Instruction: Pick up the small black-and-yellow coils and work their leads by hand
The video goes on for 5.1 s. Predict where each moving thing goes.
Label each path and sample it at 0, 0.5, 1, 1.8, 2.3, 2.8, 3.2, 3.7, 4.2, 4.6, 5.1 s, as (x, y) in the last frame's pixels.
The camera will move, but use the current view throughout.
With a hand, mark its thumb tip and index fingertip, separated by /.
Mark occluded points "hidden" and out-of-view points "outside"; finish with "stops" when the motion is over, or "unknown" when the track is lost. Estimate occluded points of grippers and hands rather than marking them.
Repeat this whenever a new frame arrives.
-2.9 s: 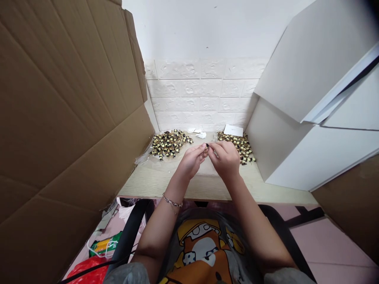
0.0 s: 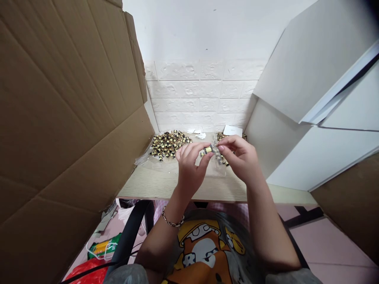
small black-and-yellow coil: (208, 149) (209, 146) (206, 147) (205, 148) (209, 154) (207, 154) (207, 154) (206, 155) (206, 155) (207, 153) (200, 146)
left hand: (212, 153)/(211, 146) (212, 151)/(211, 144) (208, 150)/(208, 143) (206, 151)/(205, 145) (208, 153)/(211, 155) (204, 152)/(207, 156) (204, 152)/(208, 156) (204, 152)/(208, 155) (203, 151)/(207, 157) (204, 150)/(209, 155) (203, 149)/(201, 143)
right hand: (220, 148)/(219, 146) (217, 150)/(215, 151) (216, 150)/(213, 150) (212, 150)/(211, 153) (214, 154)/(212, 153) (212, 155)/(209, 155) (212, 156)/(210, 155) (212, 156)/(209, 156) (214, 156)/(210, 157) (214, 154)/(210, 155) (212, 149)/(208, 150)

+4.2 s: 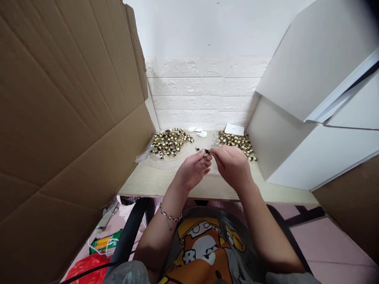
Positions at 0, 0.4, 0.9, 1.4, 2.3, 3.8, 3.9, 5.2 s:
small black-and-yellow coil: (207, 153) (208, 151) (201, 144) (201, 145) (207, 150) (210, 152) (211, 151) (207, 148)
left hand: (204, 149)/(208, 155) (205, 148)/(210, 153) (205, 147)/(202, 141) (203, 148)/(202, 142) (205, 149)/(210, 149) (212, 155)/(214, 148) (210, 153)/(215, 148) (207, 148)/(212, 151)
right hand: (215, 154)/(211, 155) (216, 152)/(211, 154) (213, 147)/(210, 148) (214, 148)/(211, 151) (213, 150)/(210, 151) (219, 157)/(217, 154) (217, 157)/(216, 153) (214, 151)/(208, 152)

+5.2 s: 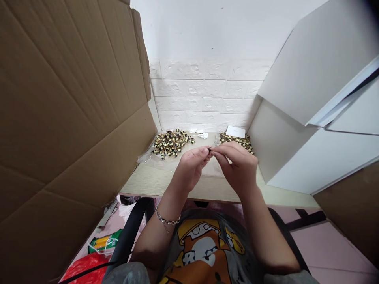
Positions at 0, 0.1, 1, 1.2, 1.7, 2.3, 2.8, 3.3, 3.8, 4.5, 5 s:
small black-and-yellow coil: (210, 150) (210, 150) (214, 146) (213, 147) (202, 141) (211, 149) (213, 150) (215, 152) stops
left hand: (209, 149)/(214, 153) (208, 149)/(213, 152) (214, 145)/(218, 148) (213, 146)/(216, 148) (201, 142)/(204, 140) (214, 153)/(214, 146) (215, 153)/(216, 147) (219, 155)/(219, 150) stops
right hand: (216, 153)/(210, 154) (217, 152)/(211, 152) (221, 150)/(214, 147) (220, 150)/(213, 148) (223, 150)/(219, 151) (219, 140)/(223, 153) (223, 145)/(223, 158) (222, 139)/(228, 150) (220, 142)/(232, 154) (223, 144)/(236, 156) (226, 144)/(238, 157)

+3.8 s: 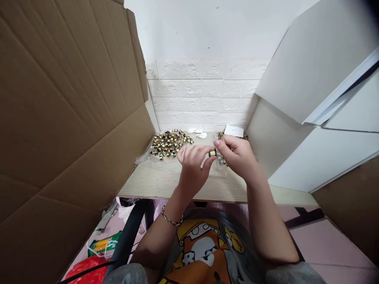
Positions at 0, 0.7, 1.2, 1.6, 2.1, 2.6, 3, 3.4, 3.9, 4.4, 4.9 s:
small black-and-yellow coil: (213, 153) (212, 153) (214, 155) (212, 156) (214, 159) (212, 163) (213, 154) (206, 139) (212, 139) (209, 149) (208, 148)
left hand: (215, 156)/(215, 151) (215, 157)/(215, 151) (217, 158)/(216, 153) (216, 159)/(214, 154) (212, 158)/(219, 161) (211, 161)/(216, 168) (216, 156)/(211, 162) (209, 142)/(205, 149) (213, 142)/(211, 137) (213, 153)/(210, 146) (212, 153)/(211, 146)
right hand: (217, 142)/(229, 154) (220, 144)/(233, 156) (223, 144)/(236, 157) (221, 146)/(232, 159) (216, 146)/(224, 160) (210, 148)/(218, 161) (209, 147)/(220, 156) (209, 136)/(215, 144) (220, 136)/(225, 150) (222, 141)/(233, 155) (215, 141)/(228, 153)

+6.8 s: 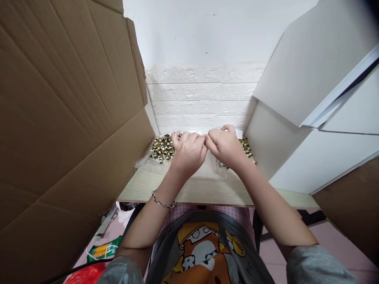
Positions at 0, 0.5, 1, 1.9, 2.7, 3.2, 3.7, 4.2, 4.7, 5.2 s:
small black-and-yellow coil: (205, 140) (204, 139) (205, 143) (208, 148) stops
left hand: (206, 144)/(206, 144) (206, 143)/(205, 136) (208, 146)/(206, 139) (207, 151)/(211, 147) (203, 148)/(207, 153) (203, 147)/(207, 152) (202, 147)/(207, 154) (204, 150)/(208, 156) (204, 150)/(210, 154) (202, 148)/(207, 153)
right hand: (207, 137)/(213, 146) (212, 144)/(219, 149) (215, 145)/(210, 143) (216, 147)/(211, 149) (217, 146)/(211, 148) (219, 150)/(211, 152) (220, 150)/(213, 153) (216, 153)/(211, 154) (215, 153)/(210, 154) (214, 151)/(211, 150)

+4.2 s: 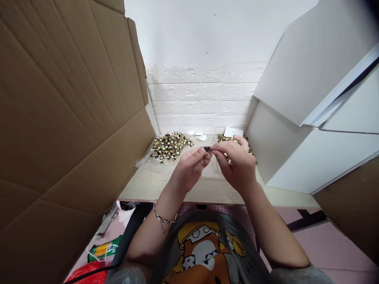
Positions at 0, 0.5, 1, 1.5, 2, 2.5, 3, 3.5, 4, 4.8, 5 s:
left hand: (204, 149)/(208, 155) (205, 149)/(211, 153) (203, 147)/(207, 152) (207, 150)/(212, 147) (204, 148)/(211, 151) (204, 147)/(213, 153) (204, 147)/(210, 154) (203, 147)/(208, 153) (197, 144)/(205, 145) (208, 152)/(214, 147) (210, 149)/(217, 146)
right hand: (217, 152)/(211, 153) (216, 152)/(211, 152) (214, 150)/(211, 149) (217, 148)/(214, 148) (216, 145)/(215, 149) (216, 144)/(215, 147) (219, 153)/(213, 153) (216, 153)/(210, 153) (227, 147)/(223, 145) (216, 154)/(211, 151) (217, 150)/(212, 149)

